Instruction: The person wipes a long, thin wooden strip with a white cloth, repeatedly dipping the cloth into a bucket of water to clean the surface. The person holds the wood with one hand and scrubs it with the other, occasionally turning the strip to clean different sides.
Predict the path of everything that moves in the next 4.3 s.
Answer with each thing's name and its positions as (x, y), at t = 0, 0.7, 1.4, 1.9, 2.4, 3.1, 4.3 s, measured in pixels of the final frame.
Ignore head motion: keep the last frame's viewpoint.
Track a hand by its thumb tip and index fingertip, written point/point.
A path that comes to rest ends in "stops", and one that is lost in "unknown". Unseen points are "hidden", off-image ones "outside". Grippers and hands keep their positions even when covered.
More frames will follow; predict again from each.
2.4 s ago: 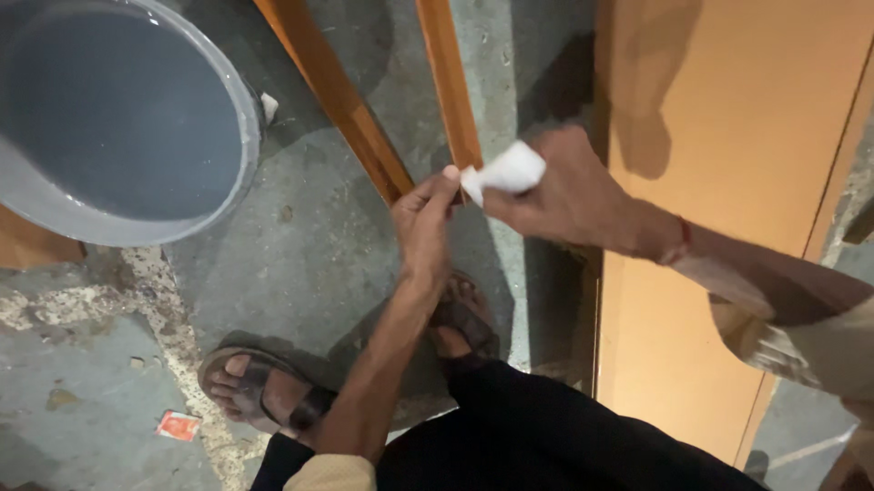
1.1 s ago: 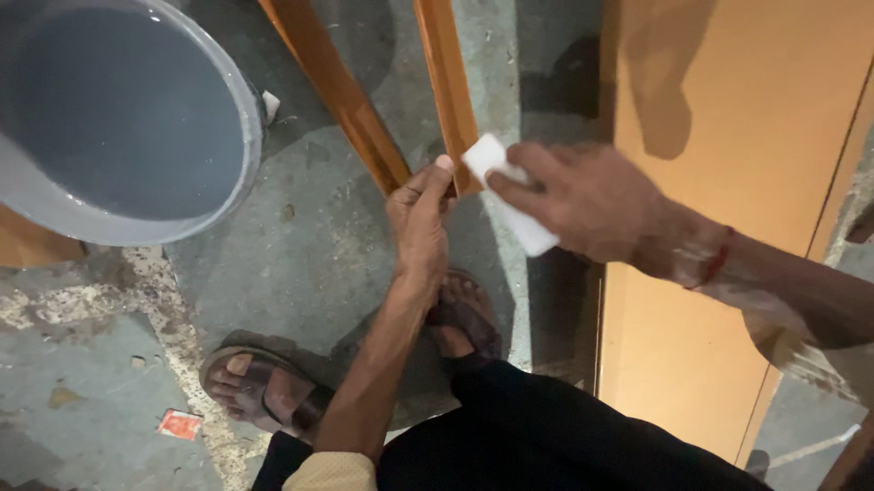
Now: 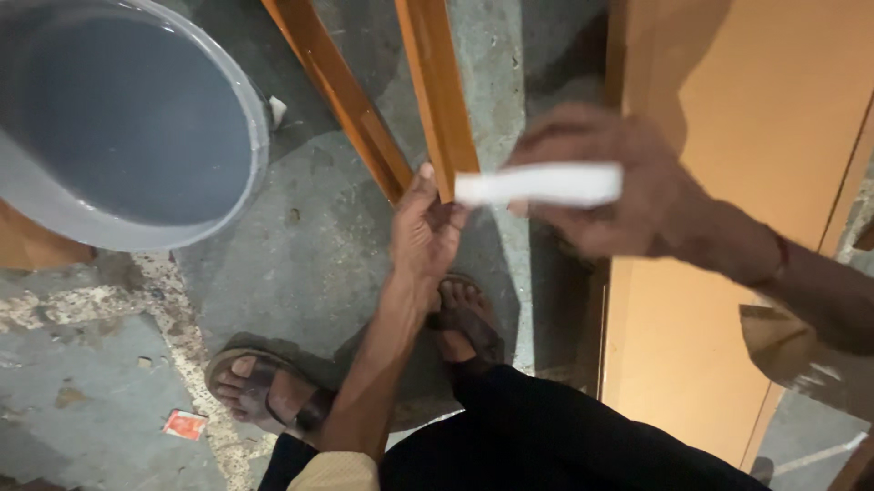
white foam wiping pad: (539, 185) outside (505, 35) (460, 95) outside (498, 176) (489, 119)
long thin brown strip: (434, 75) (433, 72) (429, 38) (430, 39) (436, 66) (427, 48) (437, 62)
left hand: (425, 170)/(447, 158) (422, 185)/(448, 173) (432, 184)/(452, 168) (431, 179)/(454, 163) (433, 183)/(448, 181) (428, 175)/(454, 161) (440, 177)/(451, 136)
right hand: (527, 222)/(513, 180) (430, 15)/outside (470, 57)/(481, 40) (436, 119)/(422, 116) outside (476, 205)/(472, 181) (458, 150)/(458, 126)

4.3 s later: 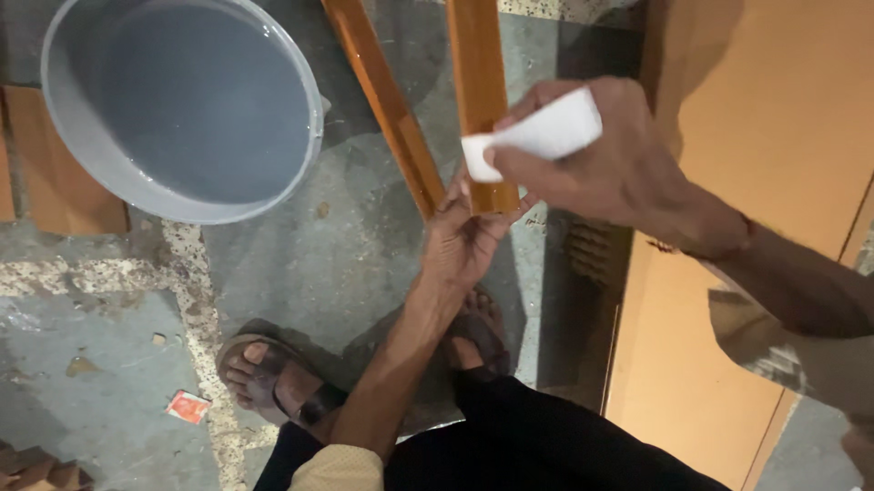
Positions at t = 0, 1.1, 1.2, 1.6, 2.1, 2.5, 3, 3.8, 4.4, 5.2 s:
white foam wiping pad: (535, 134) (556, 113) (552, 48) (529, 166) (498, 4) (509, 149) (536, 135) (540, 220) (576, 142) (598, 135)
long thin brown strip: (479, 75) (471, 62) (474, 48) (476, 58) (472, 79) (467, 54) (472, 61) (478, 72) (488, 74) (472, 76)
left hand: (473, 186)/(485, 147) (471, 197)/(477, 160) (474, 197)/(479, 153) (467, 188)/(478, 158) (470, 196)/(479, 156) (474, 200)/(477, 157) (469, 188)/(488, 170) (462, 185)/(482, 177) (469, 184)/(486, 170) (457, 183)/(476, 169)
right hand: (503, 162)/(502, 138) (527, 155)/(520, 126) (520, 84)/(530, 48) (508, 193)/(503, 166) (461, 23)/outside (483, 184)/(482, 152) (505, 164)/(510, 130) (515, 247)/(508, 217) (535, 165)/(543, 114) (551, 169)/(555, 139)

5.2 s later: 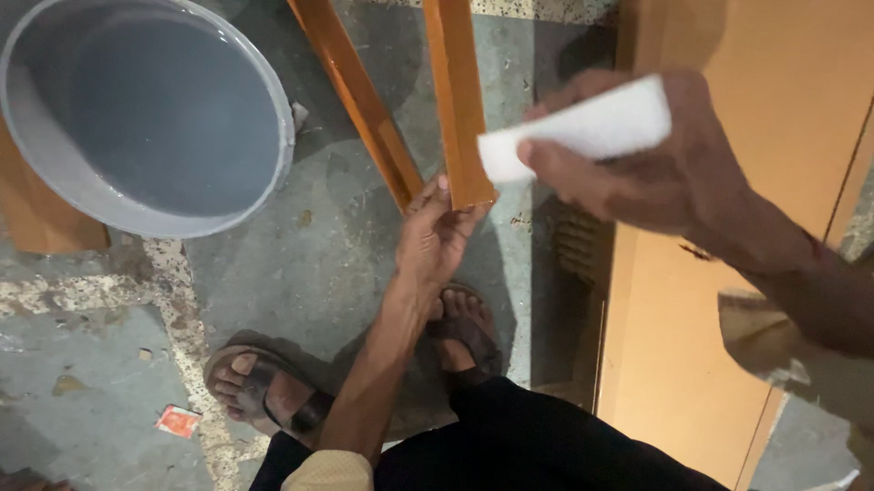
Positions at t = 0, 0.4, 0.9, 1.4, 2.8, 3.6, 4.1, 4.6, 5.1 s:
white foam wiping pad: (576, 130) (508, 182) (499, 172) (517, 161) outside outside outside outside (506, 6)
long thin brown strip: (456, 71) (443, 60) outside outside outside (503, 41) (502, 35) (495, 32) (473, 6)
left hand: (443, 180)/(463, 165) (437, 178)/(455, 162) (455, 180)/(475, 160) (453, 183)/(477, 165) (462, 200)/(481, 204) (512, 265)/(524, 273) (508, 258)/(526, 266) (512, 256)/(523, 267) (499, 244)/(517, 249)
right hand: (529, 165)/(534, 135) (484, 216)/(470, 188) (476, 205)/(469, 175) (499, 181)/(487, 159) outside unknown

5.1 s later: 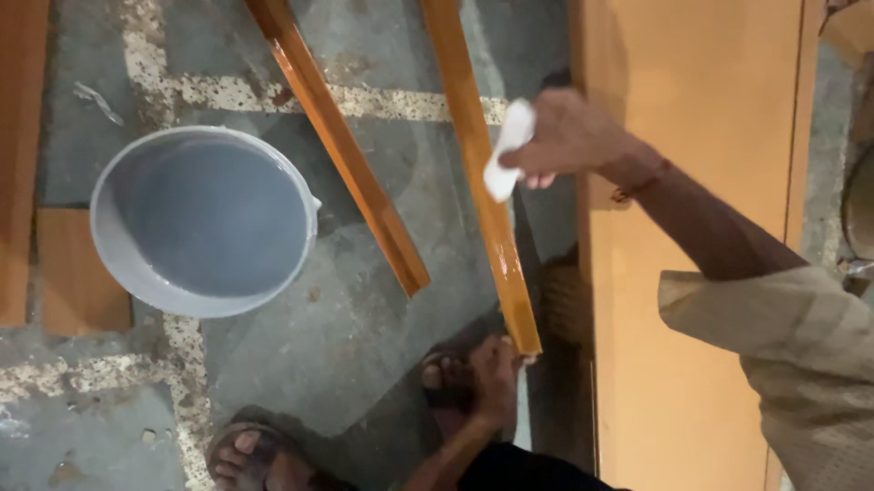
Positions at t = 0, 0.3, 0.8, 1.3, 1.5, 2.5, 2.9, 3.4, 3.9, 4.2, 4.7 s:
white foam wiping pad: (508, 147) (531, 120) (501, 165) (523, 283) (548, 261) (506, 195) (524, 274) (549, 317) (539, 227) (453, 236) (332, 372)
long thin brown strip: (472, 136) (472, 139) (473, 140) (477, 154) (479, 163) (479, 167) (479, 179) (490, 185) (486, 172) (475, 155) (467, 138)
left hand: (504, 339)/(521, 343) (483, 309)/(494, 308) (482, 285)/(492, 278) (480, 279)/(493, 274) (479, 279)/(492, 268) (479, 276)/(485, 264) (478, 272)/(485, 260) (475, 262)/(494, 268) (485, 272)/(497, 273) (482, 279)/(494, 274) (473, 289)/(479, 285)
right hand: (508, 164)/(519, 165) (518, 138)/(519, 137) (497, 182)/(513, 179) (519, 303)/(528, 296) (543, 280)/(544, 265) (512, 218)/(515, 218) (524, 295)/(524, 297) (546, 341)/(534, 316) (526, 256)/(528, 217) (453, 262)/(452, 198) (342, 395)/(317, 363)

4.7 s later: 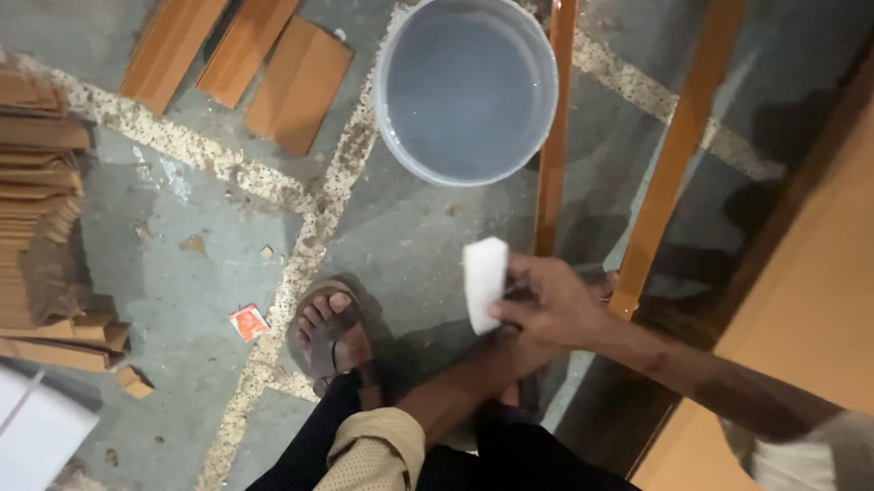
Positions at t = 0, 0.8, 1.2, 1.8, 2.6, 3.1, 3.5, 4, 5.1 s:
white foam wiping pad: (485, 284) (436, 216) stops
long thin brown strip: (683, 136) (686, 153) (649, 192) (674, 202) (671, 207) (674, 204) (724, 195) (724, 117) (663, 158)
left hand: (602, 283)/(605, 282) (605, 294)/(615, 285) (611, 270)/(628, 278) (630, 269)/(640, 271) (626, 264)/(636, 277) (655, 253)/(674, 253) (717, 290)/(721, 268) (727, 293)/(719, 291) (715, 302)/(720, 272)
right hand: (493, 306)/(482, 269) (493, 252)/(496, 220) (705, 304)/(722, 283) (637, 302)/(664, 295) (639, 296)/(649, 296) (619, 331)/(627, 328) (675, 330)/(715, 295) (718, 328)/(737, 314) (702, 315)/(722, 296)

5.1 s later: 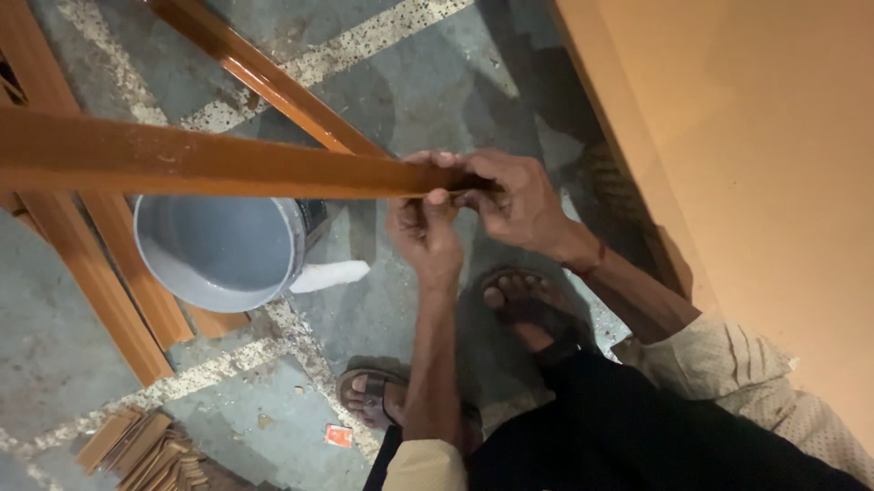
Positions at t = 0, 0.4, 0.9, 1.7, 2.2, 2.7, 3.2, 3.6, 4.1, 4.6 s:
long thin brown strip: (246, 166) (226, 154) (196, 169) (159, 194) (71, 254) (126, 223) (68, 261) outside (33, 305) outside
left hand: (436, 189)/(426, 163) (426, 190)/(410, 158) (371, 210)/(352, 150) (364, 229)/(349, 174) (221, 311)/(217, 207) (236, 270)/(242, 220) outside outside outside unknown
right hand: (467, 195)/(455, 173) (463, 198)/(467, 188) (417, 236)/(395, 172) (429, 217)/(433, 203) (331, 299)/(293, 214) (318, 255)/(303, 233) (311, 281)/(301, 248) (142, 356)/(34, 276) (136, 289)/(121, 292) (148, 326)/(117, 324)

